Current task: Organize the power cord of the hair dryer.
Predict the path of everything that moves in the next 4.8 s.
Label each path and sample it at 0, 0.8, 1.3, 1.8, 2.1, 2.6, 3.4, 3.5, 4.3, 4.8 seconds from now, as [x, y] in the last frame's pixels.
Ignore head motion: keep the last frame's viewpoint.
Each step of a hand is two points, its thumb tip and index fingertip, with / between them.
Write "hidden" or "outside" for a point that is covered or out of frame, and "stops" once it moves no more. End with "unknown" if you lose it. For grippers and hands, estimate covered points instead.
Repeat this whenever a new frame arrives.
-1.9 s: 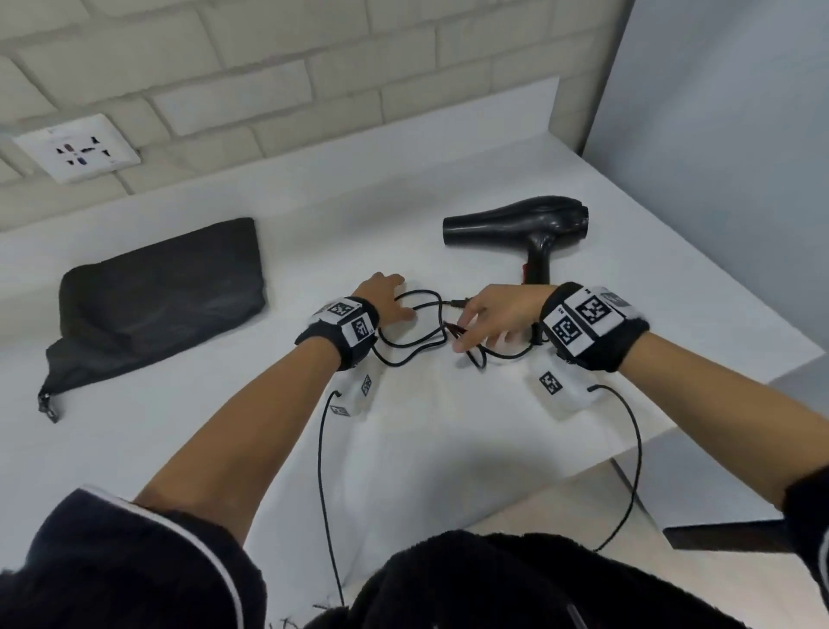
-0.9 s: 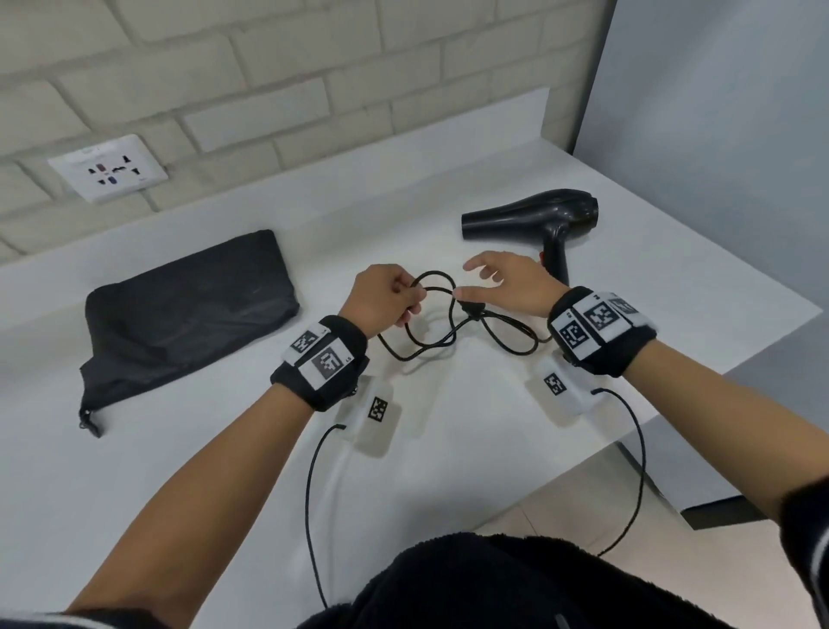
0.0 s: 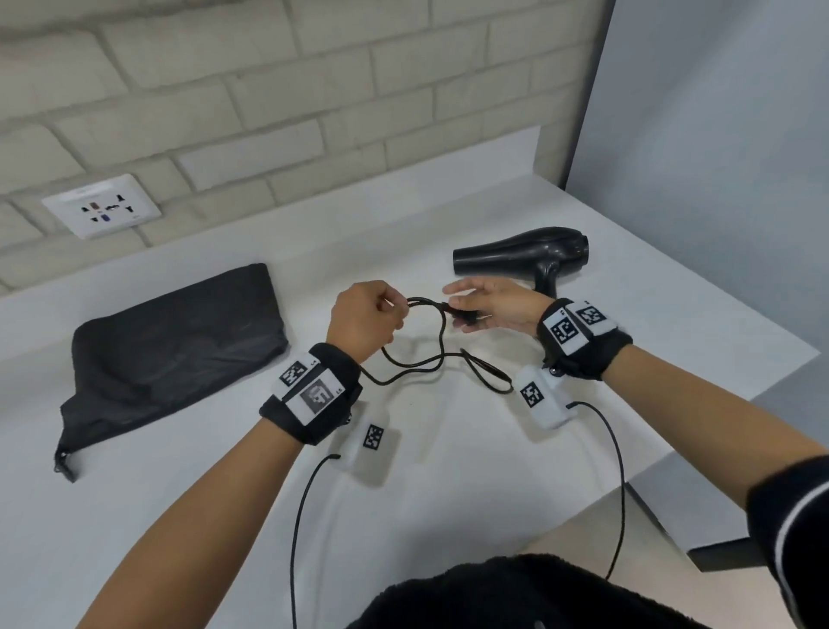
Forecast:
black power cord: [438, 348] [429, 351] [425, 362] [432, 329] [437, 346] [471, 342] [465, 338] [464, 336] [433, 347] [444, 313]
left hand: [400, 305]/[406, 309] [333, 302]/[346, 304] [391, 313]/[400, 314] [378, 297]/[370, 287] [399, 343]/[392, 362] [475, 328]/[480, 321] [460, 300]/[460, 302] [454, 288]/[453, 288] [421, 274]/[426, 277] [407, 276]/[426, 285]
right hand: [446, 303]/[442, 297] [451, 298]/[441, 296] [437, 306]/[429, 302] [499, 311]/[493, 321] [502, 296]/[483, 308] [492, 307]/[477, 321] [486, 300]/[469, 291] [481, 292]/[468, 296] [463, 280]/[443, 286] [519, 226]/[507, 224]

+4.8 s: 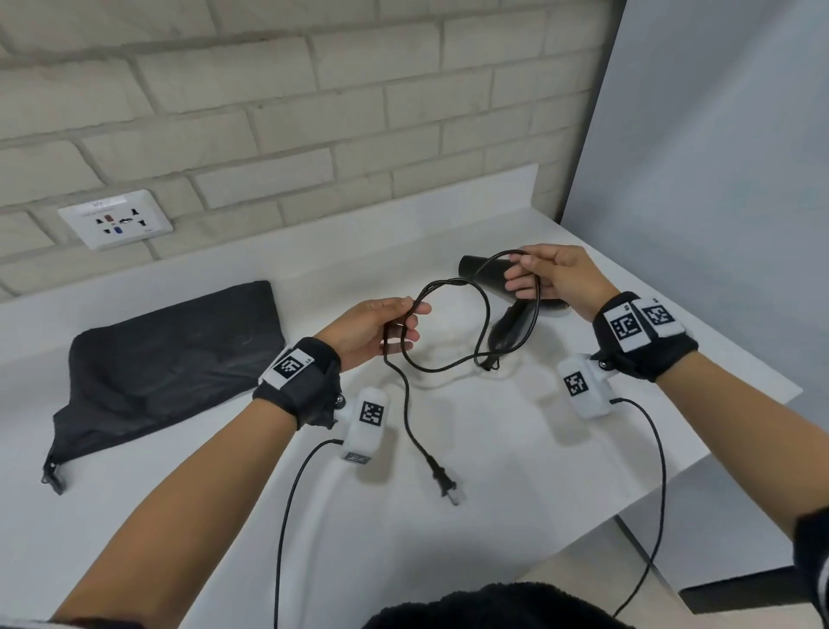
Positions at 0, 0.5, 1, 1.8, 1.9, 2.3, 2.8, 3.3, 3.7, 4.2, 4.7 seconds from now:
black hair dryer: [518, 292] [518, 292] [518, 292] [518, 292] [518, 292] [518, 292] [518, 292] [518, 292] [518, 292] [545, 273] [569, 302]
black power cord: [447, 337] [445, 350] [446, 347] [447, 349] [439, 359] [433, 360] [438, 362] [422, 396] [443, 369] [399, 367] [408, 339]
left hand: [412, 300]/[430, 310] [409, 298]/[416, 304] [415, 320]/[404, 324] [396, 310]/[406, 310] [403, 308]/[413, 308] [405, 305]/[417, 299] [408, 312]/[420, 310] [334, 354]/[329, 346] [424, 314]/[433, 321] [347, 328]/[353, 334] [354, 322]/[353, 324]
right hand: [521, 258]/[509, 255] [459, 300]/[457, 308] [471, 282]/[460, 282] [499, 298]/[496, 280] [466, 293]/[456, 274] [448, 282]/[434, 288] [456, 259]/[451, 282] [457, 277]/[454, 275] [402, 289]/[389, 318] [495, 346]/[478, 339] [502, 283]/[487, 263]

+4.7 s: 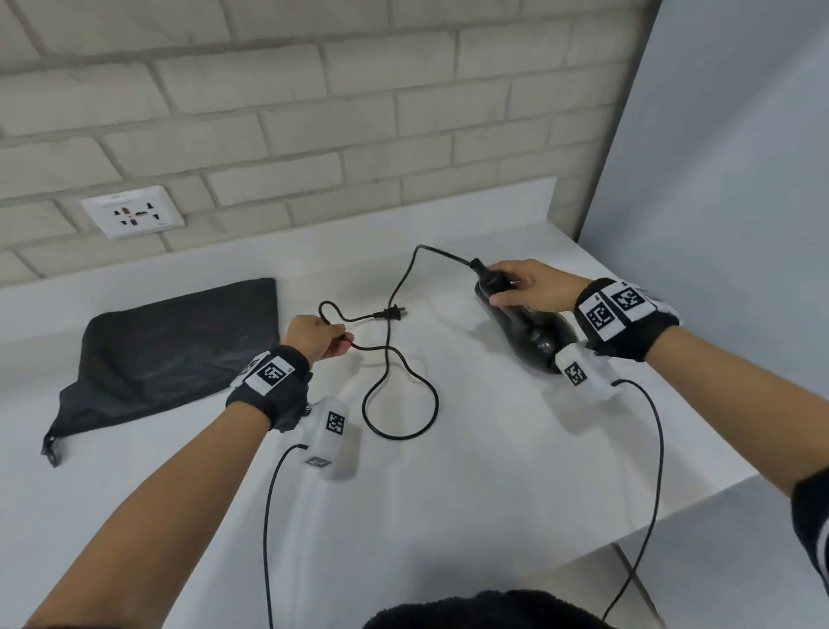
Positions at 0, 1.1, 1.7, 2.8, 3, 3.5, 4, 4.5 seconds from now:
black hair dryer: [528, 331] [462, 390] [434, 406] [451, 398] [449, 399] [452, 392] [455, 388] [455, 398]
black power cord: [387, 350] [401, 379] [378, 393] [391, 340] [377, 341] [401, 329] [399, 284] [427, 269]
left hand: [340, 328]/[338, 330] [404, 273]/[407, 231] [431, 265]/[435, 257] [395, 270]/[401, 275] [377, 248]/[389, 252] [406, 271]/[414, 267] [379, 299]/[389, 291] [467, 313]/[453, 324]
right hand: [490, 301]/[477, 279] [483, 304]/[471, 287] [451, 326]/[434, 314] [486, 205]/[450, 238] [481, 217]/[451, 253] [479, 210]/[453, 218] [478, 207]/[449, 205] [458, 211]/[424, 231]

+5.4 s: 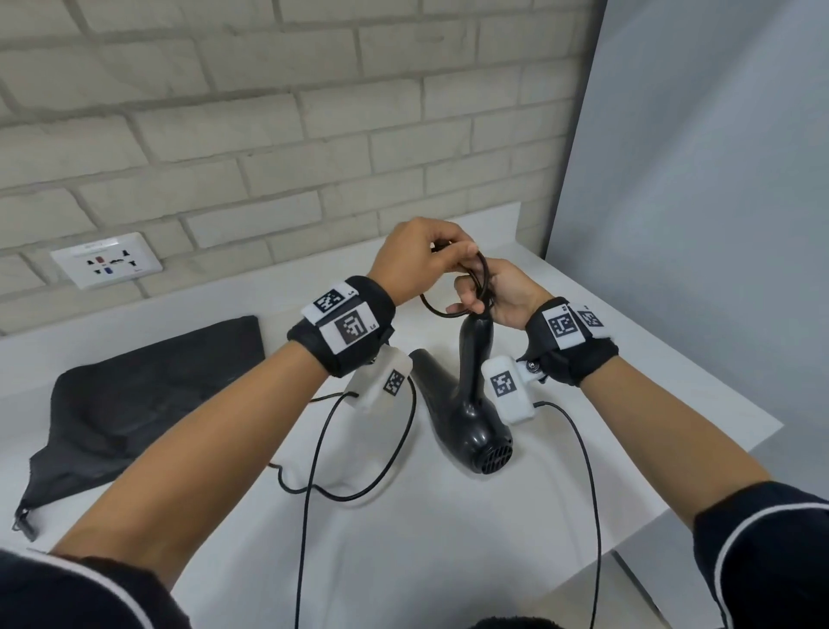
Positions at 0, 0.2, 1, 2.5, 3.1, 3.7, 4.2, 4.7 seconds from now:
black power cord: [451, 298] [450, 293] [444, 290] [452, 286] [484, 302] [454, 292] stops
left hand: [477, 246]/[477, 259] [466, 246]/[457, 256] [440, 250]/[428, 267] [389, 372]/[395, 368] [496, 273]/[496, 283] [449, 257]/[437, 288] [436, 253]/[438, 284] [428, 247]/[432, 279]
right hand: [460, 261]/[433, 265] [463, 242]/[428, 261] [451, 251]/[430, 276] [470, 240]/[435, 257] [459, 254]/[443, 279] [451, 253]/[437, 285] [455, 245]/[475, 273] [452, 246]/[476, 272]

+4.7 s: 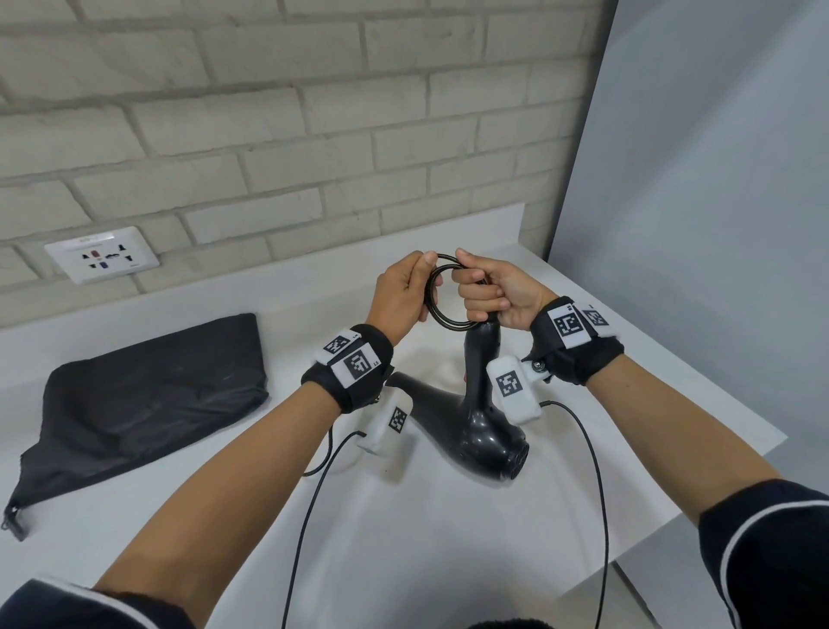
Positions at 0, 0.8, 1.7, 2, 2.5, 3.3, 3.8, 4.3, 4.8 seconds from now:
black power cord: [455, 293] [473, 289] [469, 274] [466, 300] [459, 297] [462, 299] [456, 302] [459, 298] [453, 295]
left hand: [431, 250]/[435, 282] [333, 324]/[340, 314] [496, 319]/[494, 347] [486, 258]/[474, 279] [464, 295]/[456, 292] [454, 291]/[456, 293] [436, 273]/[434, 287] [366, 390]/[369, 375] [404, 446]/[408, 436]
right hand: [455, 249]/[480, 277] [493, 253]/[505, 272] [479, 251]/[484, 276] [471, 265]/[473, 284] [467, 254]/[471, 278] [469, 262]/[493, 284] [456, 274]/[490, 286] [479, 251]/[508, 279] [475, 246]/[499, 280]

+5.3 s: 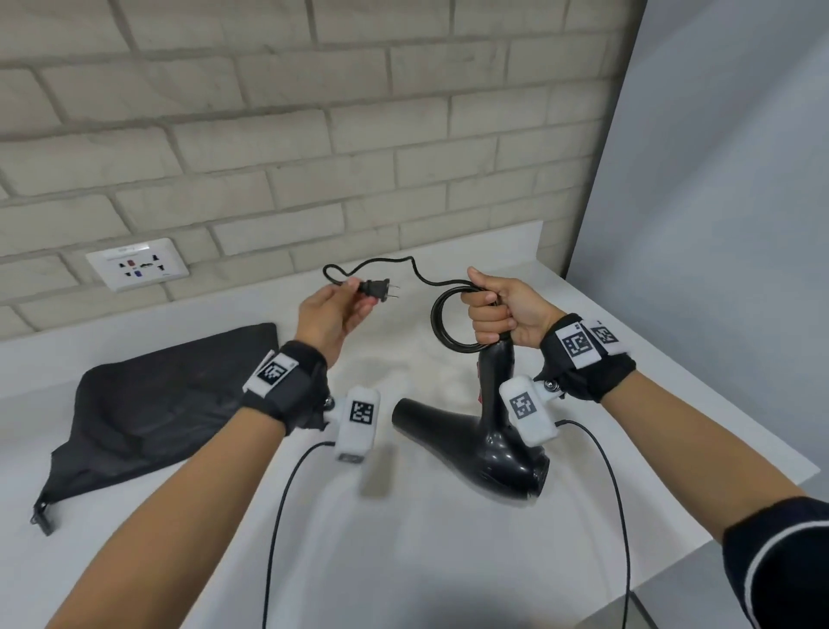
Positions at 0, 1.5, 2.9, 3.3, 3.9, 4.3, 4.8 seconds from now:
black hair dryer: [486, 445] [469, 428] [476, 426] stops
black power cord: [447, 309] [434, 301] [453, 303] [431, 302] [443, 308] [437, 305] [451, 304]
left hand: [352, 280]/[359, 286] [442, 330]/[445, 317] [444, 325]/[450, 344] [342, 251]/[364, 268] [419, 306]/[412, 313] [399, 262]/[400, 261] [377, 315]/[378, 309]
right hand: [466, 268]/[494, 299] [450, 255]/[473, 286] [466, 254]/[488, 287] [451, 258]/[475, 290] [451, 264]/[472, 288] [433, 265]/[443, 300] [453, 262]/[466, 290]

